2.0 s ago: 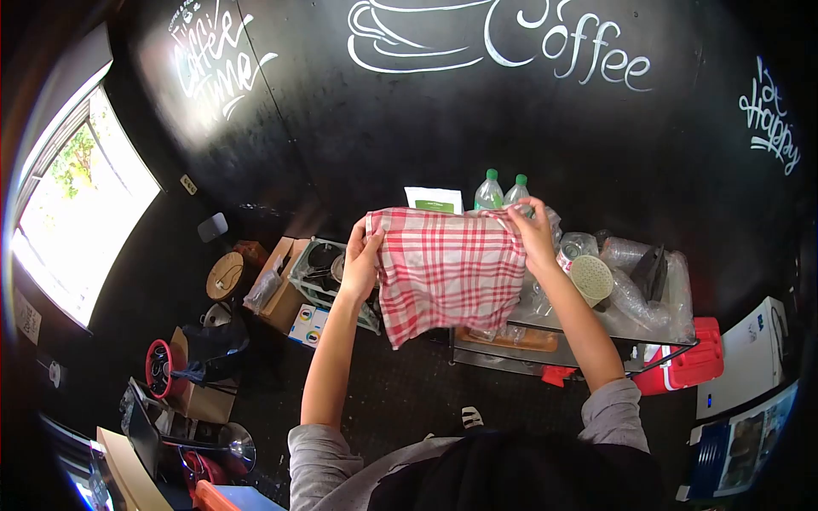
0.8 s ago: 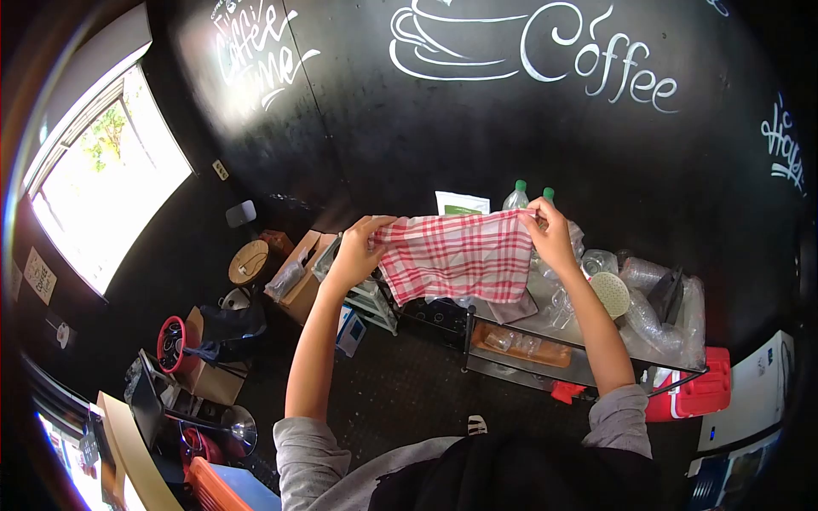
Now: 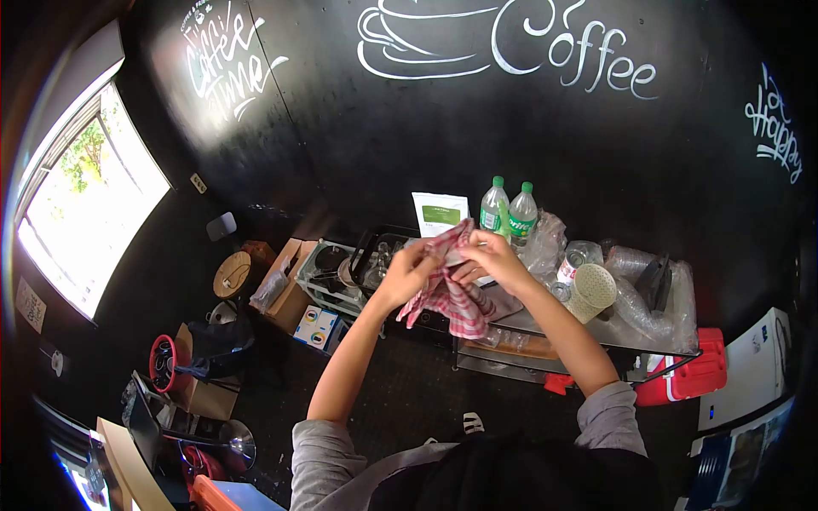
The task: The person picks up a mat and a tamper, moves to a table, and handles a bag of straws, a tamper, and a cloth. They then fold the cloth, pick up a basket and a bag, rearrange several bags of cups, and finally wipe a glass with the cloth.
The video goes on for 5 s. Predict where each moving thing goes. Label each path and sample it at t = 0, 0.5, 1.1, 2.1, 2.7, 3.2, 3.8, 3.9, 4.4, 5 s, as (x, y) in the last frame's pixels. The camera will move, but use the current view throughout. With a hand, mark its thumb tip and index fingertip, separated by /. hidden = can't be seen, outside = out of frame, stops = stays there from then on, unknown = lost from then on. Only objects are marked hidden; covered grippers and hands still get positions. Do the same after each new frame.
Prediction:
red and white checked cloth: (447, 284) (443, 273) (398, 271) (367, 343) (299, 326) (336, 304) (373, 264) (372, 263) (377, 267) (377, 267)
left hand: (437, 255)/(436, 244) (415, 240)/(411, 213) (377, 233)/(387, 219) (363, 337)/(357, 302) (299, 321)/(303, 315) (319, 294)/(327, 296) (361, 281)/(357, 263) (365, 291)/(363, 272) (359, 295)/(358, 273) (306, 365)/(308, 357)
right hand: (463, 246)/(468, 251) (459, 263)/(466, 244) (464, 325)/(462, 296) (361, 332)/(350, 322) (280, 311)/(279, 289) (340, 298)/(341, 297) (378, 266)/(390, 257) (378, 268)/(386, 249) (368, 286)/(376, 267) (386, 412)/(394, 415)

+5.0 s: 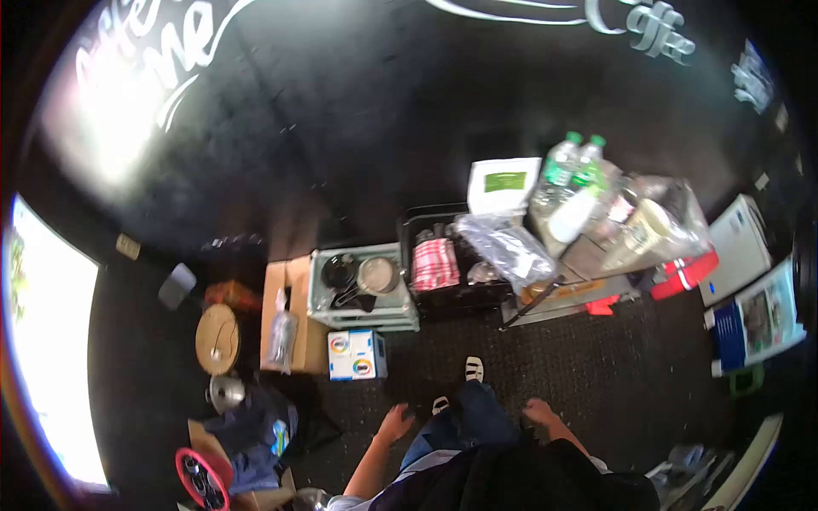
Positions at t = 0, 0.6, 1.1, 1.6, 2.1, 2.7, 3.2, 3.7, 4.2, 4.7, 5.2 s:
cream perforated basket: (649, 230) (649, 230) (649, 230) (649, 230) (647, 223) (670, 208) (631, 209) (624, 206) (619, 201) (615, 208) (599, 215)
dark gray oblong mat: hidden hidden hidden hidden hidden (671, 214) (671, 214) (671, 214) (661, 215) (669, 215) (701, 210)
clear sleeve of plastic cups: (677, 231) (677, 231) (677, 231) (677, 231) (677, 231) (677, 231) (686, 216) (668, 226) stops
left hand: (414, 415)/(406, 404) (473, 405)/(463, 400) (556, 393)/(549, 395) (628, 284)/(629, 274) (653, 248)/(652, 236) (674, 232)/(661, 218) (652, 223)/(636, 214) (642, 219)/(626, 208) (632, 211)/(618, 204) (625, 221)/(610, 213) (604, 221)/(593, 221)
right hand: (522, 409)/(527, 406) (558, 470)/(557, 475) (608, 445)/(605, 449) (660, 322)/(661, 316) (664, 241)/(662, 229) (693, 226)/(693, 224) (698, 198)/(698, 189) (659, 238)/(659, 223) (644, 240)/(649, 227) (652, 232)/(651, 231) (685, 230)/(680, 233)

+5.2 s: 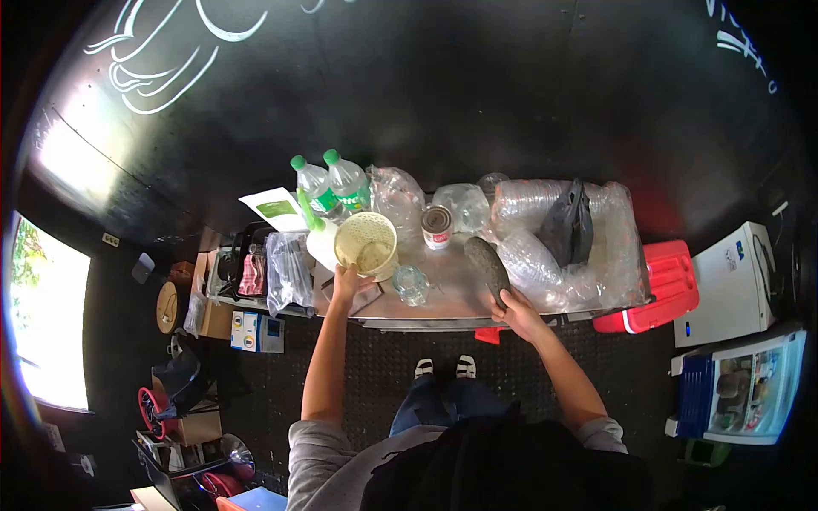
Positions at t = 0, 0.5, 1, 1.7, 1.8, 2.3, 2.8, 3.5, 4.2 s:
dark gray oblong mat: (488, 270) (497, 338) (458, 423) (497, 328) (494, 322) (494, 317) (490, 320) (490, 320) hidden
left hand: (354, 257)/(353, 254) (456, 340)/(453, 336) (461, 401)/(461, 403) (474, 345)/(467, 340) (473, 343)/(466, 338) (468, 339)/(465, 335) (468, 344)/(465, 339) (402, 449)/(400, 450) (329, 299)/(316, 288)
right hand: (504, 287)/(495, 290) (505, 356)/(498, 342) (466, 432)/(469, 416) (499, 331)/(499, 335) (499, 325)/(500, 326) (491, 310)/(494, 309) (491, 324)/(501, 316) (510, 445)/(514, 445) (426, 288)/(424, 283)

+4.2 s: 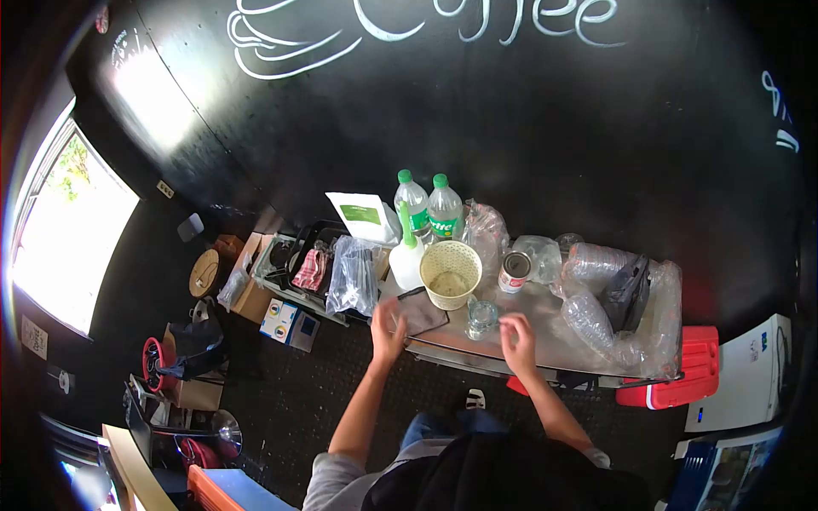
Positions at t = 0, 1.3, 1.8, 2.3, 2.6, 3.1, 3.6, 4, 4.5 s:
white spray bottle with green nozzle: (408, 261) (395, 250) stops
crumpled clear bag of lids: (484, 235) (484, 235) (484, 235) (484, 231) (489, 221) (466, 190) (367, 264) (307, 279) (353, 250)
left hand: (405, 314)/(395, 301) (400, 237)/(400, 223) (400, 240)/(384, 218) (396, 272)/(378, 246) (393, 273)/(382, 248) (472, 241)/(440, 173) (355, 279)/(344, 221) (286, 270)/(279, 251) (349, 242)/(346, 237)
right hand: (504, 325)/(504, 320) (447, 301)/(443, 294) (451, 300)/(445, 293) (478, 224)/(488, 226) (490, 200)/(490, 202) (472, 169)/(468, 171) (340, 237)/(341, 209) (305, 276)/(314, 255) (359, 288)/(371, 272)

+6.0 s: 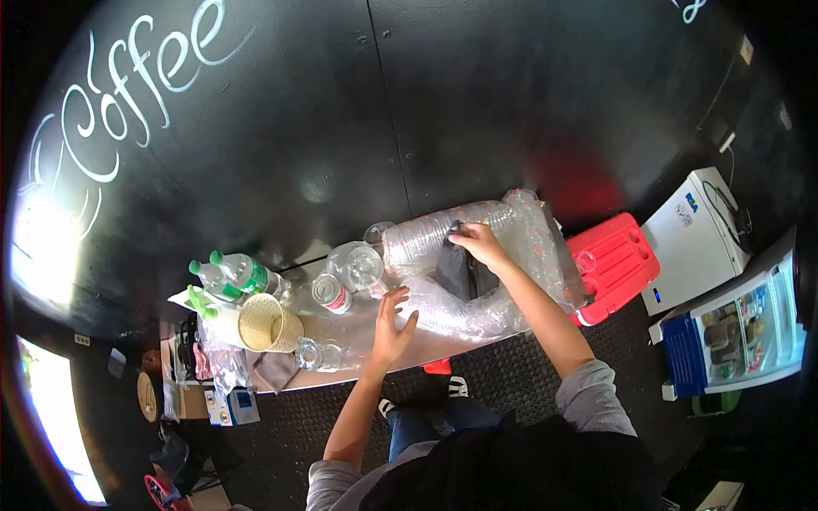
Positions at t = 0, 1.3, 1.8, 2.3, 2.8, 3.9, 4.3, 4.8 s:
black plastic bag: (463, 266) (416, 321) (398, 319) (405, 318) (403, 317) (366, 337) (364, 327) (373, 327)
left hand: (416, 311)/(408, 288) (384, 324)/(405, 303) (348, 331)/(377, 307) (364, 326)/(390, 303) (356, 327)/(385, 299) (332, 348)/(358, 324) (339, 335)/(358, 326) (348, 300)/(324, 291)
right hand: (451, 233)/(452, 228) (388, 302)/(371, 278) (452, 295)/(448, 287) (424, 307)/(417, 283) (452, 352)/(423, 294) (374, 317)/(366, 313) (348, 300)/(342, 302) (368, 297)/(363, 297)

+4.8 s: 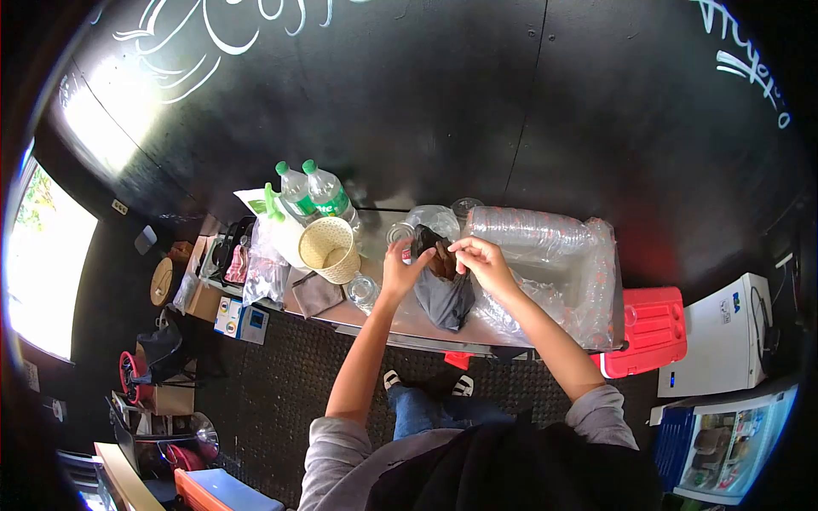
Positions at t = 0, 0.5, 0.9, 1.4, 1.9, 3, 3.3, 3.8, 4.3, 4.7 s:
clear sleeve of plastic cups: (502, 313) (502, 313) (502, 313) (502, 313) (502, 313) (502, 313) (502, 313) (502, 313) (534, 288) (543, 287)
left hand: (430, 249)/(408, 234) (430, 268)/(436, 252) (445, 269)/(445, 256) (435, 252)/(442, 257) (427, 255)/(431, 253) (421, 271)/(423, 263) (420, 271)/(419, 266) (412, 295)/(411, 290) (464, 302)/(459, 285) (524, 289)/(517, 293)
right hand: (457, 250)/(451, 249) (481, 254)/(474, 241) (441, 263)/(430, 259) (445, 257)/(440, 248) (436, 251)/(439, 249) (428, 265)/(428, 266) (429, 253)/(429, 255) (450, 254)/(451, 253) (522, 292)/(538, 266) (530, 344)/(545, 296)

